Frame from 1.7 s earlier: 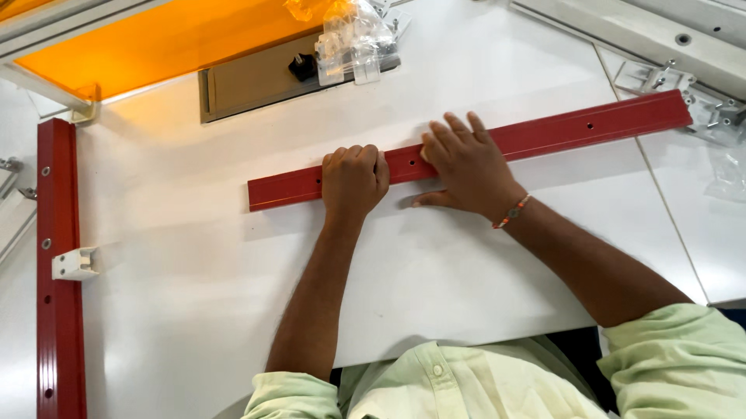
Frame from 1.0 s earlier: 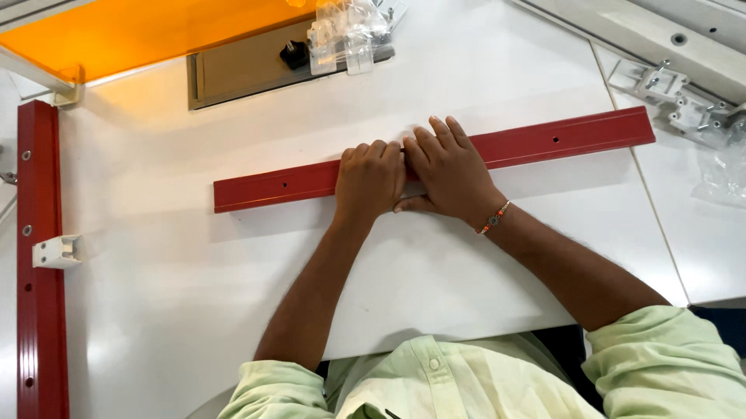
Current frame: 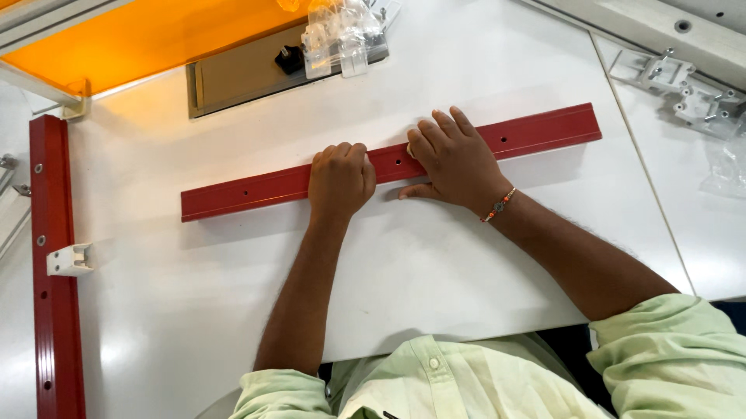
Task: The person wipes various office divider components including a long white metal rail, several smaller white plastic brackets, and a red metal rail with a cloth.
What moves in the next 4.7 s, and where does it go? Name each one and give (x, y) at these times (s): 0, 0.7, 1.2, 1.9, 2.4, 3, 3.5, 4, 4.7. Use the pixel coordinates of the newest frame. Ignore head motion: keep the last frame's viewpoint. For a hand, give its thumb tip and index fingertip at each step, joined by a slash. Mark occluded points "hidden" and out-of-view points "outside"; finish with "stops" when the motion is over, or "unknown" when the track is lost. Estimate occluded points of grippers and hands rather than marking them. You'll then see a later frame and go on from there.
red metal rail: (390, 164) (383, 164) (385, 163) (383, 163) (384, 165) (382, 167) (381, 170) (379, 173) (409, 171)
crumpled off-white cloth: (411, 150) hidden hidden hidden (549, 104) (569, 113) (567, 119) hidden hidden
left hand: (364, 158)/(361, 163) (399, 147)/(393, 156) (462, 139)/(456, 140) (470, 134)/(460, 138) (495, 142)/(457, 142) (500, 155)/(464, 140) (490, 166)/(462, 132) (485, 164)/(466, 132) (428, 186)/(404, 159)
right hand: (397, 201)/(415, 136) (431, 188)/(449, 128) (450, 165)/(475, 115) (477, 175)/(503, 105) (531, 118)/(553, 105) (528, 144)/(556, 111) (528, 144)/(555, 111) (471, 141)/(491, 126) (439, 159)/(449, 140)

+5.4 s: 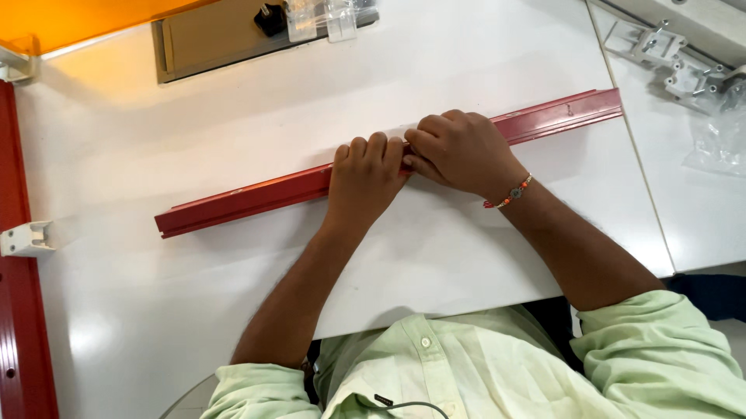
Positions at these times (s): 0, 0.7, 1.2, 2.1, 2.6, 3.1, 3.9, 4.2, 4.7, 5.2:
red metal rail: (390, 164) (392, 164) (392, 163) (389, 159) (383, 159) (387, 157) (390, 153) (395, 150) (392, 153) (395, 147)
crumpled off-white cloth: hidden (456, 140) hidden hidden (410, 141) (418, 141) (379, 159) (329, 168) (417, 149) (317, 169)
left hand: (404, 160)/(389, 150) (418, 178)/(398, 146) (411, 166)/(395, 143) (415, 165)/(389, 140) (414, 166)/(393, 116) (416, 166)/(388, 134) (375, 165)/(365, 145) (323, 167)/(316, 165) (412, 152)/(392, 144) (309, 167)/(298, 169)
right hand: (407, 160)/(421, 142) (435, 171)/(452, 135) (415, 149)/(419, 135) (522, 76)/(541, 101) (421, 142)/(399, 76) (423, 173)/(426, 128) (422, 183)/(421, 128) (421, 172)/(426, 129) (424, 162)/(425, 132) (421, 163)/(425, 126)

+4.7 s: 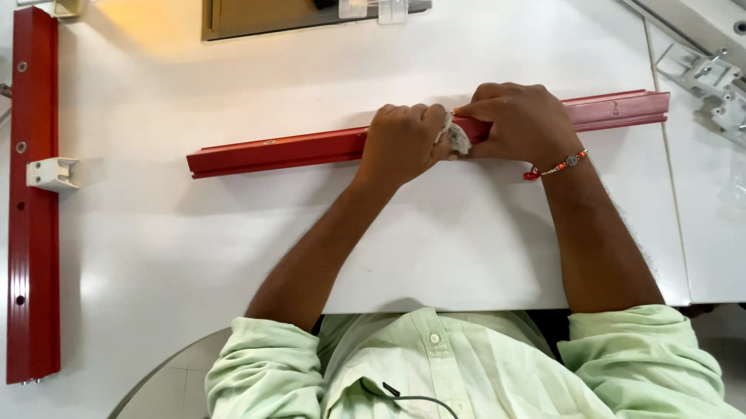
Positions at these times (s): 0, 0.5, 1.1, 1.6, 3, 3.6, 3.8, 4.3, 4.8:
red metal rail: (427, 135) (431, 129) (437, 127) (440, 124) (465, 146) (481, 144) (484, 142) (492, 140) (498, 143)
crumpled off-white cloth: (453, 135) (350, 136) (430, 127) (301, 140) (320, 133) (338, 130) (343, 130) (308, 132) (329, 129)
left hand: (448, 137)/(430, 125) (342, 133)/(331, 133) (422, 126)/(402, 123) (293, 137)/(282, 139) (314, 133)/(301, 138) (332, 131)/(318, 136) (337, 132)/(324, 137) (302, 132)/(292, 135) (317, 128)/(305, 134)
right hand: (458, 150)/(464, 119) (455, 150)/(466, 113) (470, 149)/(479, 110) (465, 144)/(475, 108) (333, 165)/(352, 144) (348, 162)/(364, 139) (352, 161)/(369, 141) (355, 165)/(380, 139) (348, 165)/(363, 133)

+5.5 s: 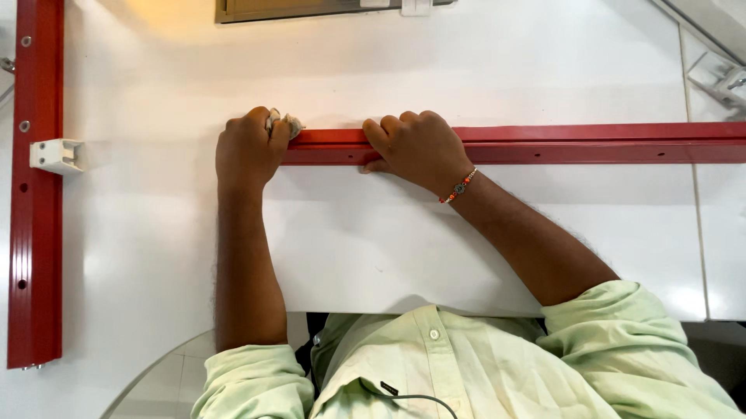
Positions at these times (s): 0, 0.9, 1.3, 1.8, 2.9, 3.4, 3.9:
red metal rail: (525, 144) (517, 139) (511, 136) (531, 128) (592, 128) (586, 149) (612, 154)
crumpled off-white cloth: (282, 123) (267, 116) (258, 110) (378, 111) (475, 97) (478, 109) (517, 101)
left hand: (279, 122)/(270, 140) (261, 100)/(264, 128) (247, 91)/(255, 118) (382, 99)/(360, 95) (491, 132)/(457, 86) (495, 137)/(466, 91) (527, 139)/(512, 78)
right hand: (363, 175)/(381, 129) (374, 167)/(392, 124) (430, 170)/(463, 123) (442, 152)/(475, 101) outside outside (584, 168)/(627, 127)

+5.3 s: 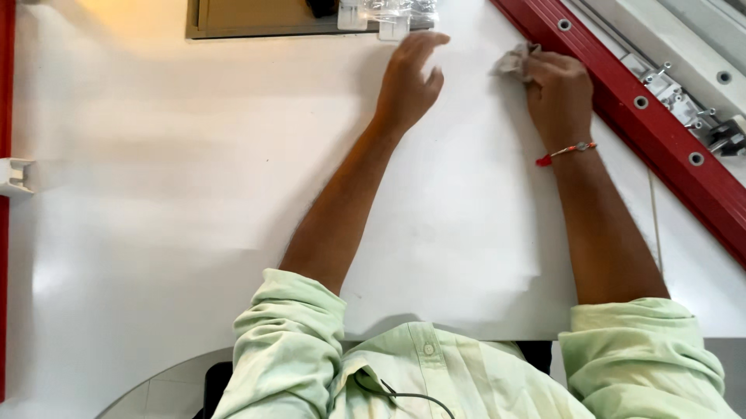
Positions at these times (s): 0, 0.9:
crumpled off-white cloth: (516, 63) (401, 98)
left hand: (441, 66)/(448, 35) (393, 9)/outside
right hand: (526, 70)/(516, 67) (417, 111)/(419, 107)

